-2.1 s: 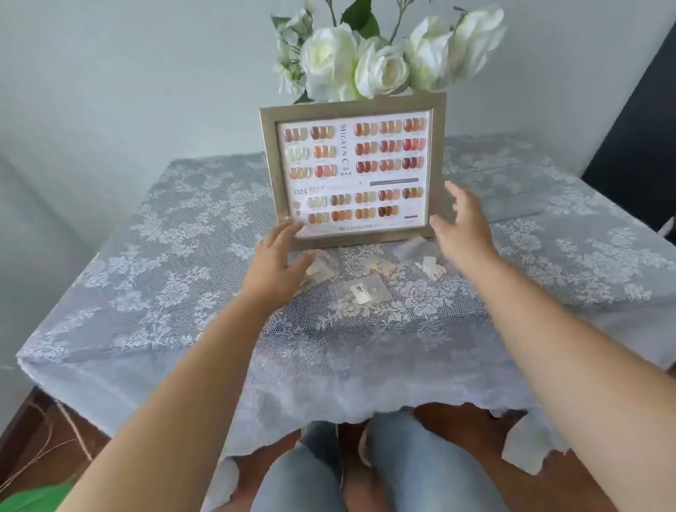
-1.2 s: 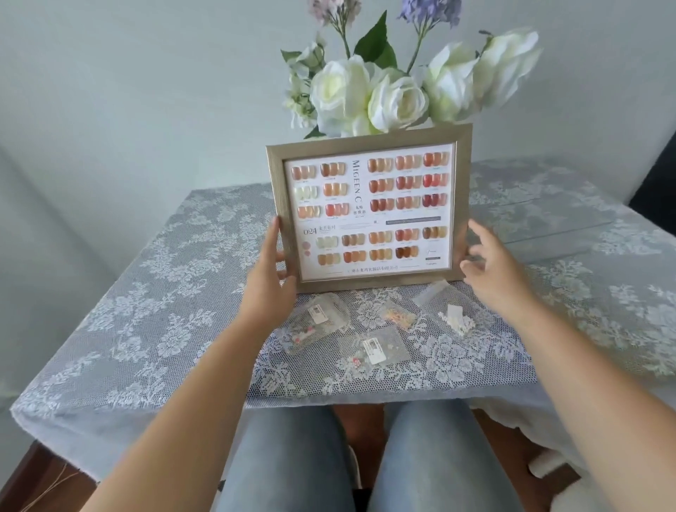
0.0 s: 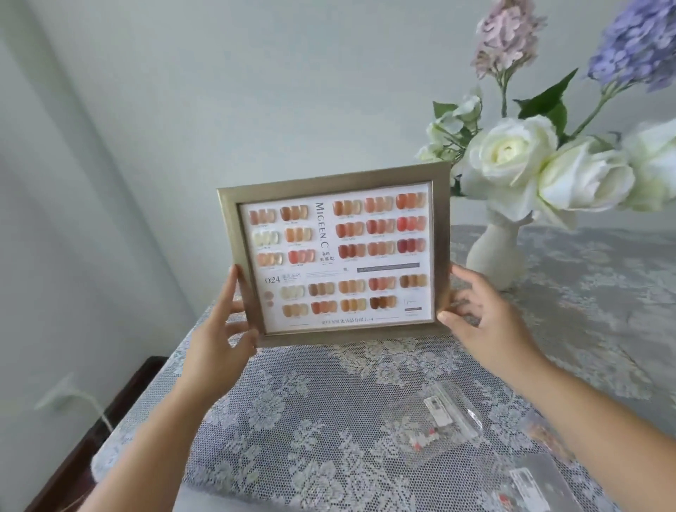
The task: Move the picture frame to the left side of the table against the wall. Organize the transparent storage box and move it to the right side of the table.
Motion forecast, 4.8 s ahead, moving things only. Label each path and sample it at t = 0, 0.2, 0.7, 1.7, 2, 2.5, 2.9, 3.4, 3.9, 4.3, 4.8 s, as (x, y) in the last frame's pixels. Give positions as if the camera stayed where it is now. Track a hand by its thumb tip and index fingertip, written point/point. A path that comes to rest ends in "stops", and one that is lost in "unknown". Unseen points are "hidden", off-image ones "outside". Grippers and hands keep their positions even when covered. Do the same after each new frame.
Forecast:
gold picture frame with nail color chart: (338, 257) (315, 237) (311, 196) (334, 195) (337, 196) (340, 202) stops
large clear bag of mixed charms: (433, 423) (433, 423) (433, 423) (433, 423) (433, 423) (433, 423) (433, 423) (433, 423) (433, 423) (433, 423) (457, 417)
left hand: (251, 336)/(235, 271) (236, 309)/(222, 247) (245, 246)/(241, 193) (274, 229)/(274, 186) (276, 231)/(276, 188) (278, 240)/(279, 195) (281, 243)/(280, 196) (285, 242)/(278, 195) (330, 264)/(333, 223) (427, 379)/(434, 330) (466, 449)/(449, 365)
right hand: (437, 319)/(448, 267) (401, 290)/(407, 236) (374, 237)/(383, 196) (385, 230)/(394, 195) (388, 234)/(398, 197) (395, 242)/(404, 204) (398, 247)/(408, 207) (394, 248)/(411, 210) (419, 267)/(427, 231) (501, 358)/(494, 322) (635, 474)/(638, 423)

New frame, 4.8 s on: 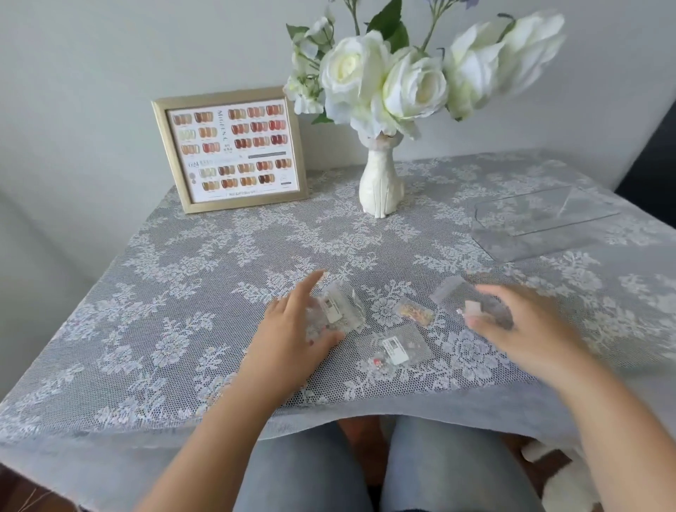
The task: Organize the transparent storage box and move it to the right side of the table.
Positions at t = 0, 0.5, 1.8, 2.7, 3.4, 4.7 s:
large clear bag of mixed charms: (336, 310) (358, 285) (524, 228) stops
clear bag of white beads: (468, 303) (481, 298) (556, 215) (567, 235) stops
clear labeled bag of pink charms: (393, 350) (393, 350) (393, 350) (393, 350) (393, 350) (486, 233)
small bag of orange beads: (415, 312) (415, 312) (415, 312) (415, 312) (415, 312) (574, 208)
transparent storage box: (541, 223) (541, 223) (541, 223) (560, 217) stops
left hand: (344, 333)/(323, 270) (344, 289)/(357, 256) (532, 249)/(511, 180) (542, 249)/(528, 175) (393, 326)/(380, 283) (476, 223)/(493, 220)
right hand: (466, 320)/(472, 287) (491, 309)/(486, 276) (572, 198)/(563, 179) (612, 203)/(620, 185) (425, 281)/(416, 262) (583, 207)/(577, 198)

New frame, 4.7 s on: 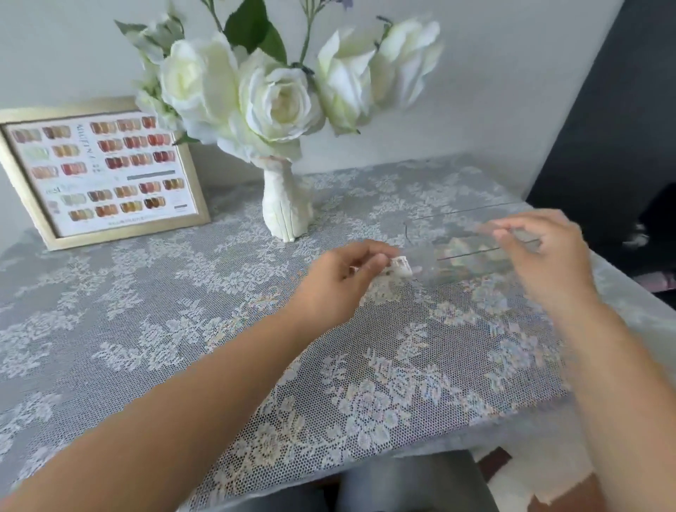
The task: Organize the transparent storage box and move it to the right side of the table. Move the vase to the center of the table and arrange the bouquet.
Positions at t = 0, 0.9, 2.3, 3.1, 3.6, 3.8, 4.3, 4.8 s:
clear labeled bag of pink charms: (393, 267) (451, 260) hidden hidden hidden hidden hidden hidden
transparent storage box: (470, 247) (480, 239) (421, 205) stops
white ceramic vase: (285, 203) (285, 203) (285, 200) (286, 180) (287, 182) (286, 181) (284, 181) (267, 156)
large open white rose: (201, 84) (201, 84) (230, 98) (245, 89) (240, 92) (241, 91) (245, 95) (229, 60)
small round white rose: (279, 102) (279, 102) (305, 113) (314, 100) (310, 105) (312, 105) (311, 110) (283, 72)
white rose: (346, 79) (346, 79) (355, 83) (347, 65) (345, 66) (343, 64) (336, 58) outside
long-stemmed white rose: (408, 60) (408, 60) (417, 58) (391, 45) (393, 47) (388, 44) (381, 39) outside
white blossom sprig with leaves: (154, 69) (154, 69) (167, 76) (186, 67) (185, 66) (185, 65) (185, 67) outside
left hand: (382, 256)/(400, 253) (434, 231)/(438, 227) (276, 214)/(264, 185) (277, 197)/(268, 169) (280, 203)/(266, 172) (279, 203)/(264, 170) (269, 193)/(253, 159) (267, 117)/(234, 31)
right hand: (495, 230)/(489, 220) (530, 219)/(514, 210) (297, 215)/(302, 183) (298, 192)/(304, 165) (299, 193)/(306, 166) (297, 193)/(304, 163) (302, 194)/(303, 165) (274, 107)/(295, 40)

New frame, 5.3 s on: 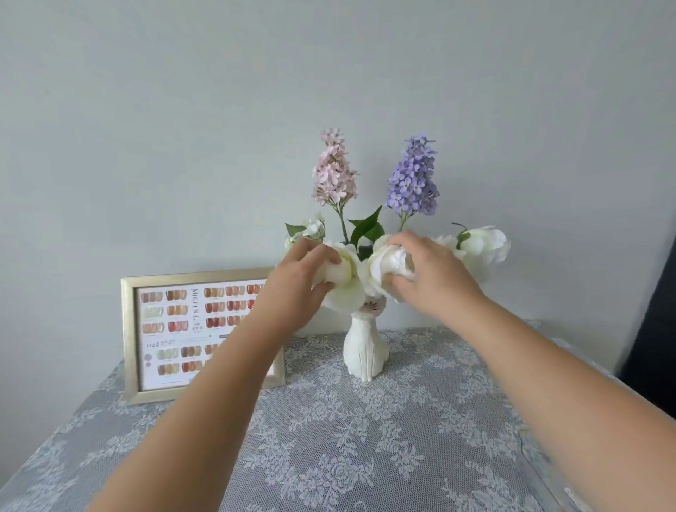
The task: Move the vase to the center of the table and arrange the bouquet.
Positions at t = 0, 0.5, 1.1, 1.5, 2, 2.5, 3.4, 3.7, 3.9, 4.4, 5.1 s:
large open white rose: (338, 274) (333, 279) (347, 283) (353, 281) (353, 277) (352, 271) (334, 266) (342, 252) (337, 256) (333, 257) (338, 263)
small round white rose: (389, 266) (373, 227) (357, 223) (352, 237) (368, 234) stops
white rose: (446, 248) (446, 248) (446, 248) (446, 248) (446, 248) (426, 280) (375, 271) (379, 273) (379, 271) (377, 275) (377, 276)
long-stemmed white rose: (484, 250) (484, 250) (484, 250) (484, 250) (484, 250) (484, 250) (484, 250) (484, 250) (480, 257) (435, 233) (411, 263)
left hand: (332, 284)/(335, 261) (317, 291)/(324, 270) (321, 292)/(341, 280) (326, 290)/(349, 273) (333, 282)/(350, 258) (338, 270)/(350, 245) (365, 304)/(364, 250) (379, 293)/(369, 259) (368, 292)/(362, 262) (361, 292)/(358, 267) (363, 289)/(360, 264)
right hand: (390, 276)/(387, 244) (374, 228)/(379, 207) (349, 229)/(346, 202) (348, 245)/(356, 228) (379, 225)/(373, 202) (432, 302)/(411, 261) (364, 287)/(358, 253) (383, 295)/(380, 254) (479, 253)/(493, 223) (425, 239)/(430, 212) (398, 269)/(392, 237)

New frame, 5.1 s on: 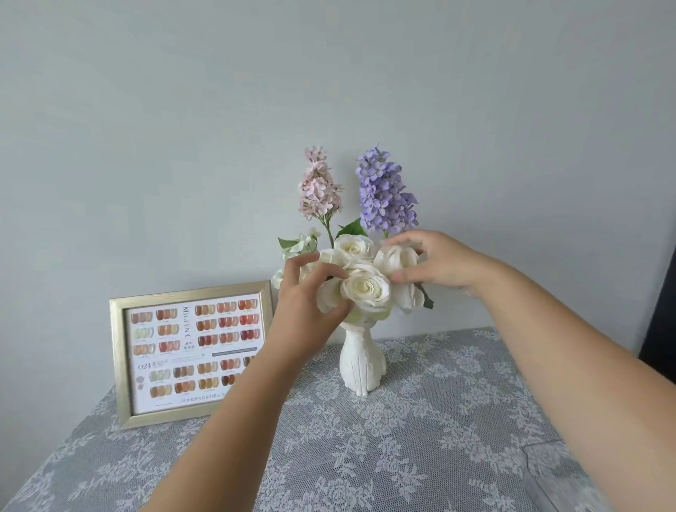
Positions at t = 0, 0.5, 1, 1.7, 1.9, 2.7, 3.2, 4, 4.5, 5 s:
white rose: (365, 289) (369, 290) (363, 291) (364, 287) (366, 285) (357, 284) (378, 284) stops
long-stemmed white rose: (399, 274) (402, 272) (402, 281) (416, 279) stops
purple lilac stem: (384, 194) (384, 194) (384, 194) (372, 180) (362, 168) (344, 184) (367, 180) (379, 179) stops
pink lilac stem: (319, 187) (319, 187) (319, 187) (319, 187) (319, 187) (319, 187) (319, 187) (330, 190) (343, 205) (339, 201)
left hand: (353, 302)/(348, 276) (359, 307)/(353, 277) (368, 309)/(350, 264) (377, 298)/(357, 251) (381, 293)/(358, 241) (369, 294)/(355, 253) (311, 209)/(317, 210) (322, 229)/(308, 231) (332, 240)/(320, 239) (351, 240)/(331, 249)
right hand: (389, 279)/(382, 246) (388, 287)/(389, 254) (414, 273)/(408, 262) (374, 224)/(380, 224) (370, 214)/(379, 210) (360, 231)/(361, 219) (368, 232)/(369, 221) (368, 232)/(374, 223) stops

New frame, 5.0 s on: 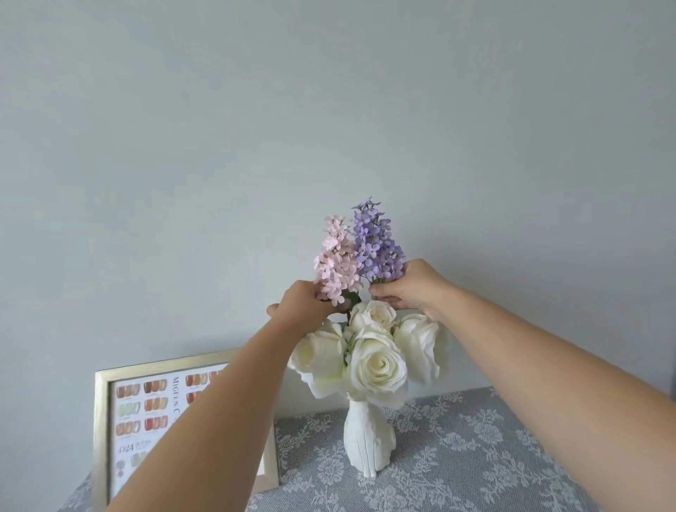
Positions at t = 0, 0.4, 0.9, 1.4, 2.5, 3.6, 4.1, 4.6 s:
white blossom sprig with leaves: (297, 319) (297, 319) (297, 319) (297, 319) (297, 319) (320, 319) (312, 297) (319, 290)
left hand: (350, 300)/(329, 311) (354, 300)/(332, 312) (347, 305)/(328, 314) (351, 283)/(320, 238) (327, 292)/(303, 254) (334, 341)/(333, 325) (303, 289)/(314, 297) (307, 300)/(304, 314)
right hand: (369, 297)/(378, 284) (371, 300)/(378, 286) (369, 300)/(377, 289) (371, 288)/(376, 278) (368, 294)/(383, 287) (382, 298)/(397, 289) (384, 298)/(392, 290) (385, 300)/(391, 296)

